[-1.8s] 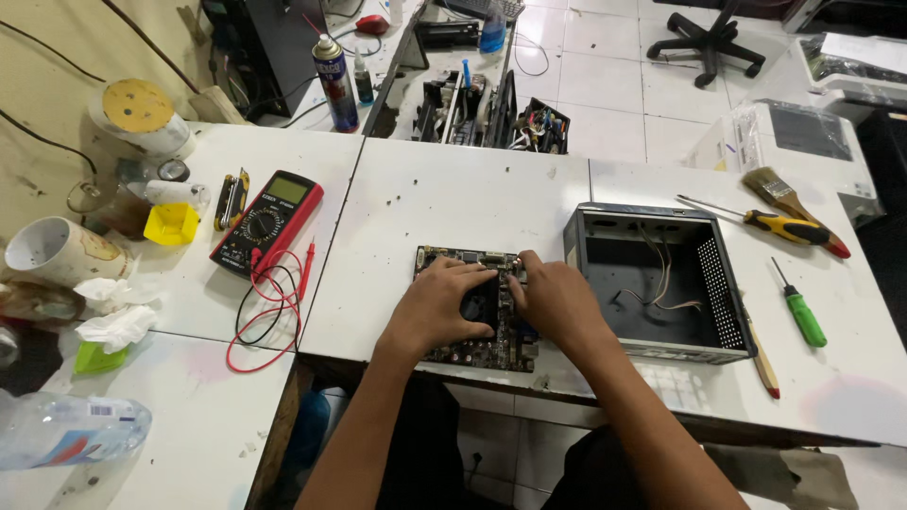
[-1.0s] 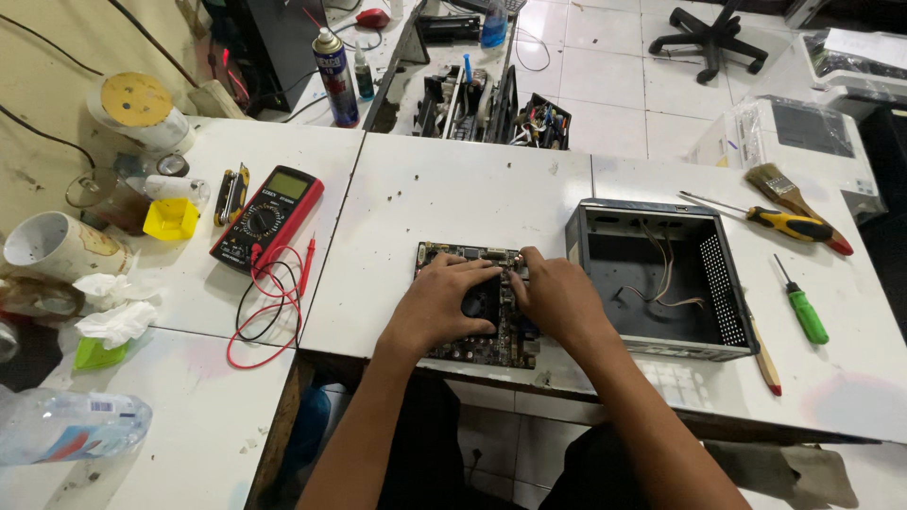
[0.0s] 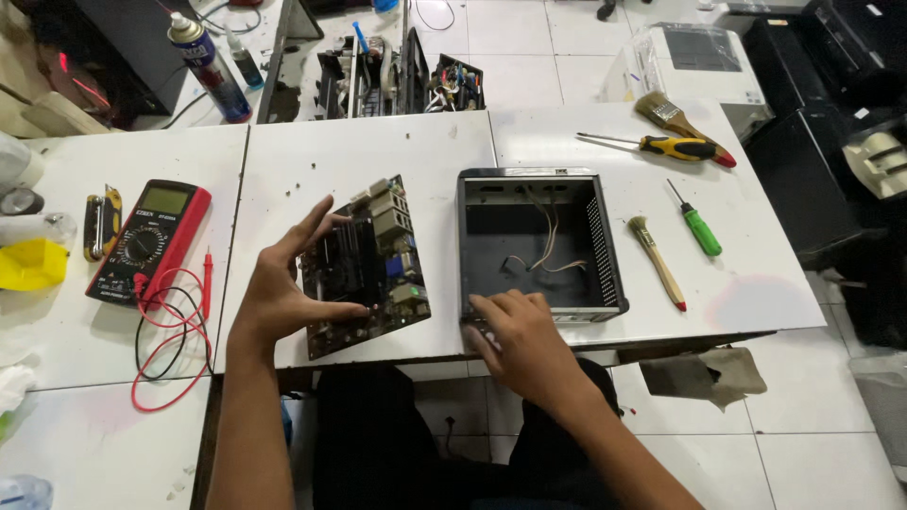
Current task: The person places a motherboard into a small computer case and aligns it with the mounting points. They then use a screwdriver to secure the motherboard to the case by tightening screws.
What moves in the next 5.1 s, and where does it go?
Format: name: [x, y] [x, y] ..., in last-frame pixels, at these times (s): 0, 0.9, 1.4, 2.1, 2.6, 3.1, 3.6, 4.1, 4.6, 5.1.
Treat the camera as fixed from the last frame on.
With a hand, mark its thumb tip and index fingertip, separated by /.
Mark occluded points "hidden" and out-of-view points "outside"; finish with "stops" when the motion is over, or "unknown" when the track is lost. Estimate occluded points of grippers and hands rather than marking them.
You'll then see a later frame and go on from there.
small motherboard with black heatsink and fan: [361, 269] [391, 242] [483, 230] [475, 267] [469, 242] [475, 205] [398, 199] [439, 220] [468, 254] [445, 246]
small black open computer case: [540, 246] [485, 266] [481, 274] [481, 274] [485, 269] [481, 280] [474, 277] stops
left hand: [366, 316]/[328, 195] [398, 320]/[333, 168] [486, 292]/[454, 162] [470, 310]/[502, 210] [455, 314]/[433, 176] [435, 272]/[524, 176] [368, 273]/[445, 186] [428, 259]/[497, 250] [446, 263]/[483, 276] [428, 262]/[456, 273]
right hand: [471, 334]/[468, 305] [469, 297]/[457, 297] [554, 179]/[552, 165] [570, 191]/[564, 180] [552, 227]/[537, 194] [523, 294]/[525, 245] [525, 196]/[524, 196] [558, 226]/[549, 194] [556, 259]/[538, 250] [556, 243]/[551, 236]

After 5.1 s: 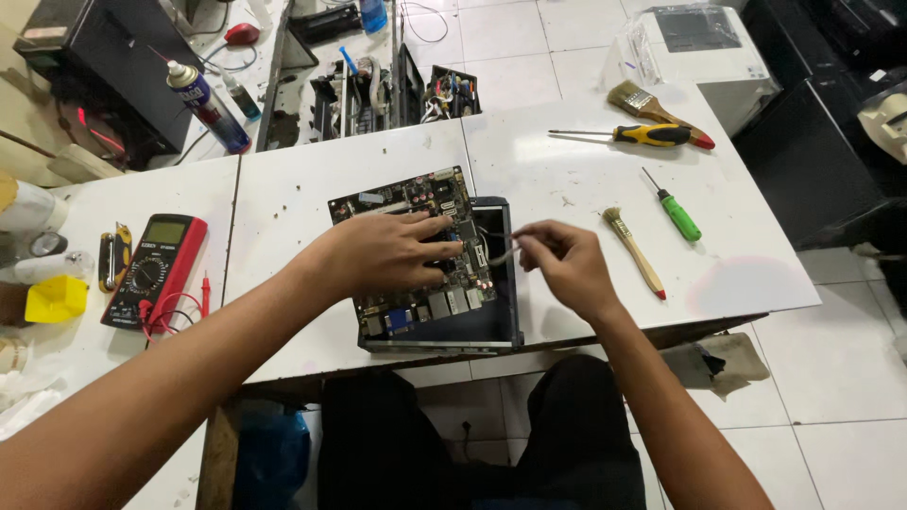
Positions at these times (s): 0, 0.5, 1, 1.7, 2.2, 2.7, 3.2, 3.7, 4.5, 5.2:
small motherboard with black heatsink and fan: [412, 252] [433, 274] [441, 276] [442, 277] [439, 274] [415, 253] [411, 267] [395, 270] [416, 282] [434, 285]
left hand: [397, 269]/[426, 277] [431, 299]/[440, 294] [428, 294]/[452, 300] [490, 259]/[470, 216] [448, 298]/[449, 243] [409, 278]/[417, 214] [408, 285]/[418, 224] [392, 291]/[402, 232] [406, 302]/[427, 245] [427, 303]/[450, 252]
right hand: [521, 240]/[517, 233] [544, 180]/[535, 176] [549, 185]/[541, 179] [554, 180]/[544, 176] [519, 183]/[533, 174] [514, 180]/[519, 168] [522, 227]/[532, 225] [509, 241]/[508, 234] [504, 216]/[494, 215] [502, 216]/[495, 218]

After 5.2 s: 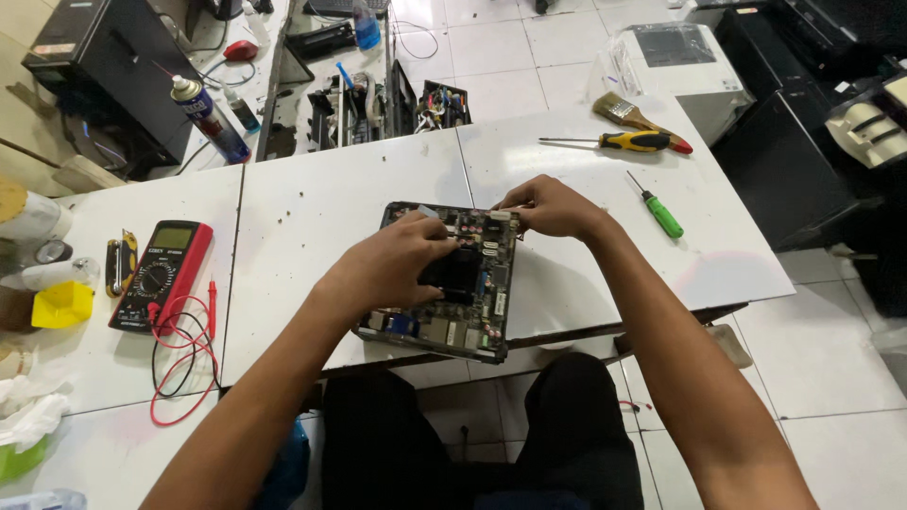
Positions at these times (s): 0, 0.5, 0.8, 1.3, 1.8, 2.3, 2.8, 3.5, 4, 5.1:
small motherboard with black heatsink and fan: [439, 280] [437, 274] [434, 276] [434, 278] [435, 277] [425, 276] [423, 284] [433, 275] [436, 271] [430, 244]
small black open computer case: [438, 282] [437, 276] [435, 278] [434, 278] [428, 274] [416, 272] [416, 276] [419, 268] [420, 270] [403, 255]
left hand: [433, 297]/[454, 249] [418, 285]/[444, 247] [419, 283]/[445, 249] [419, 283]/[444, 249] [423, 272]/[446, 239] [461, 280]/[468, 255] [456, 290]/[462, 268] [431, 290]/[427, 243] [439, 281]/[426, 245] [439, 259]/[407, 244]
right hand: [501, 216]/[494, 219] [506, 217]/[501, 213] [508, 215]/[501, 209] [509, 218]/[503, 211] [504, 221]/[501, 213] [498, 214]/[497, 208] [498, 218]/[496, 213] [495, 198]/[492, 191] [485, 250]/[480, 233] [481, 279]/[494, 278]

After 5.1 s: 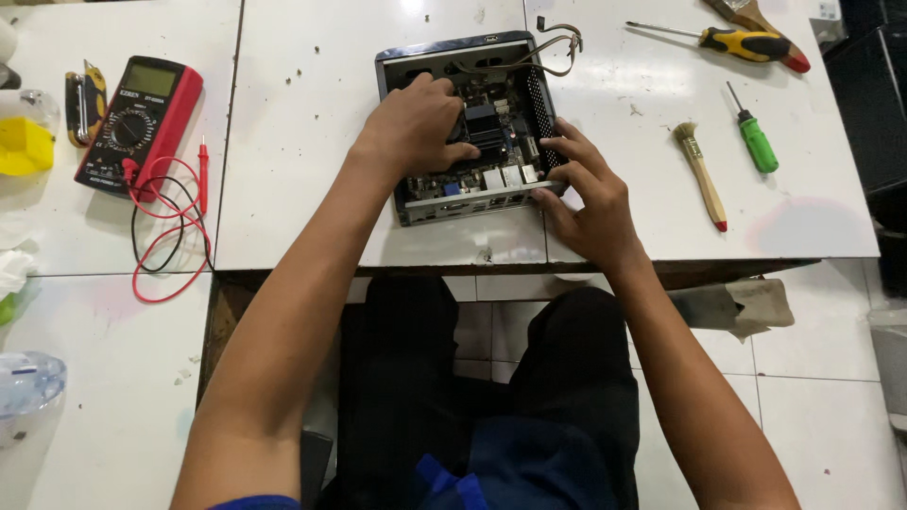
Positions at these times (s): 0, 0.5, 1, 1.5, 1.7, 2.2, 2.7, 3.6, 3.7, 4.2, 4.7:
left hand: [478, 158]/[441, 133] [492, 158]/[470, 116] [495, 158]/[477, 115] [500, 158]/[482, 104] [509, 154]/[500, 98] [504, 156]/[499, 107] [506, 158]/[499, 118] [508, 211]/[508, 101] [506, 206]/[514, 94] [498, 194]/[481, 78] [473, 207]/[457, 93]
right hand: [535, 187]/[551, 187] [535, 187]/[551, 187] [534, 188]/[553, 181] [562, 171]/[564, 159] [542, 189]/[551, 169] [540, 187]/[546, 175] [538, 186]/[545, 175] [541, 182]/[549, 170] stops

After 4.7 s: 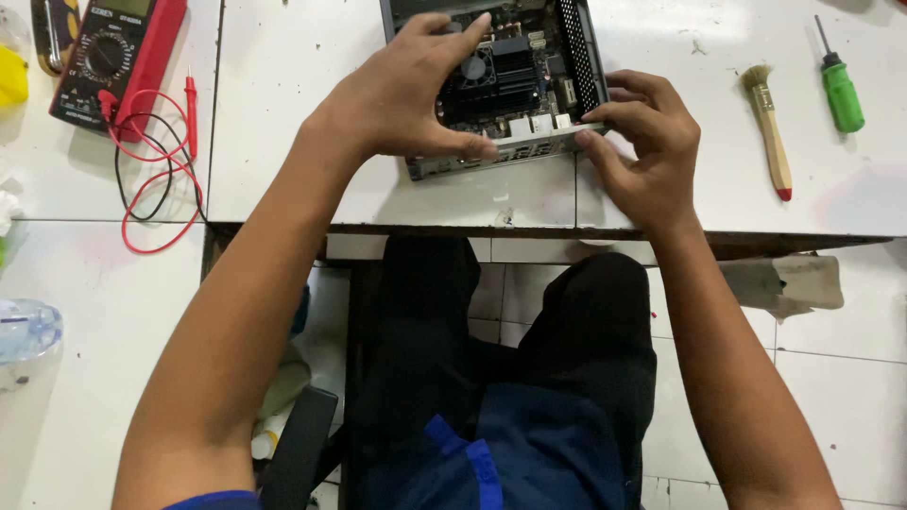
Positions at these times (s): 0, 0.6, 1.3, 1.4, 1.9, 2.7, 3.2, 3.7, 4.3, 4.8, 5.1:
small black open computer case: [493, 68] [491, 68] [492, 73] [491, 72] [489, 71] [488, 84] [491, 89] [488, 76] [488, 66] [482, 49] [493, 45]
left hand: [495, 160]/[483, 16] [439, 167]/[437, 126] [439, 161]/[438, 144] [445, 164]/[441, 138] [442, 154]/[435, 133] [515, 145]/[472, 128] [476, 75]/[458, 109] [464, 98]/[434, 124] [454, 102]/[430, 131] [409, 90]/[421, 106] [366, 31]/[361, 19]
right hand: [580, 130]/[587, 115] [499, 153]/[497, 130] [496, 151]/[496, 135] [497, 154]/[493, 129] [530, 154]/[508, 125] [557, 71]/[554, 70] [517, 106]/[542, 134] [494, 96]/[521, 123] [496, 89]/[519, 121] [532, 65]/[519, 91] [597, 8]/[606, 5]

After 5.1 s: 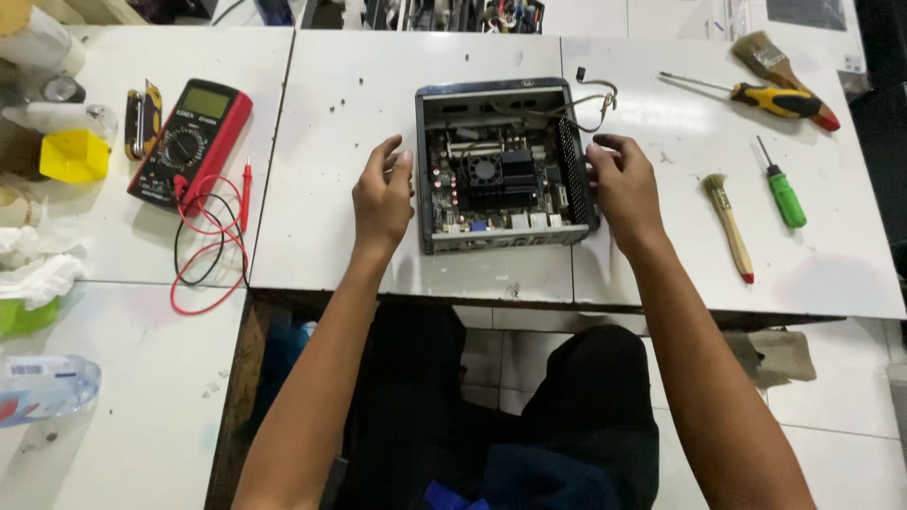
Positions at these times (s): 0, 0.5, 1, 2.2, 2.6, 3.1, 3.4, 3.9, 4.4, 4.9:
small motherboard with black heatsink and fan: [497, 180] [492, 187] [495, 203] [493, 199] [494, 192] [493, 196] [492, 195] [491, 190] [487, 187] [491, 195]
small black open computer case: [505, 166] [498, 170] [502, 188] [500, 182] [500, 171] [501, 173] [502, 170] [503, 166] [497, 166] [497, 176]
left hand: [406, 155]/[399, 142] [434, 171]/[414, 112] [431, 198]/[406, 120] [435, 199]/[402, 123] [433, 183]/[409, 112] [432, 193]/[400, 119] [427, 196]/[398, 120] [419, 191]/[400, 120] [419, 181]/[399, 112] [429, 179]/[424, 119]
right hand: [586, 145]/[592, 140] [547, 175]/[579, 137] [558, 218]/[580, 157] [564, 217]/[575, 146] [553, 206]/[571, 140] [563, 219]/[581, 149] [561, 210]/[584, 141] [559, 208]/[578, 140] [561, 201]/[570, 132] [558, 208]/[563, 141]

